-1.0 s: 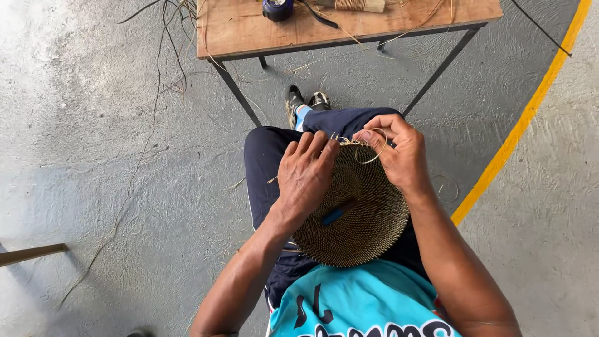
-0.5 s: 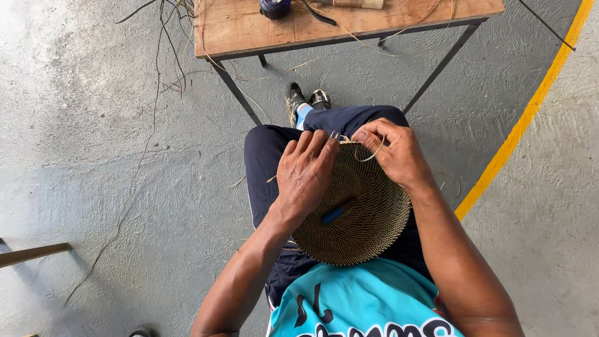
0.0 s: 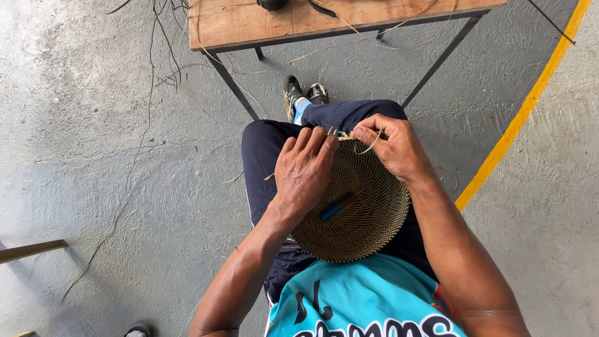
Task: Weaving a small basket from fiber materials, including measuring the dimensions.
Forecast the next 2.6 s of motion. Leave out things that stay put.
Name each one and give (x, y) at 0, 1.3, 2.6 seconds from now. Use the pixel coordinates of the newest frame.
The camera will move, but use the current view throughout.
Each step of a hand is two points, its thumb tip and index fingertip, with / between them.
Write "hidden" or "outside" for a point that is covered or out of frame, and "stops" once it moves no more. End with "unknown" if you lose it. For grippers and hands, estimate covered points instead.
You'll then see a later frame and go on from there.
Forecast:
small round woven basket: (352, 201) (347, 184) (352, 208)
awl with blue and wooden handle: (338, 206) (337, 200) (381, 108)
thin pale fiber strand: (371, 148) (341, 148) (367, 201)
left hand: (334, 151)/(333, 139) (318, 137)/(315, 129) (327, 179)/(329, 158)
right hand: (355, 132)/(354, 135) (350, 198)/(339, 191) (374, 120)/(375, 106)

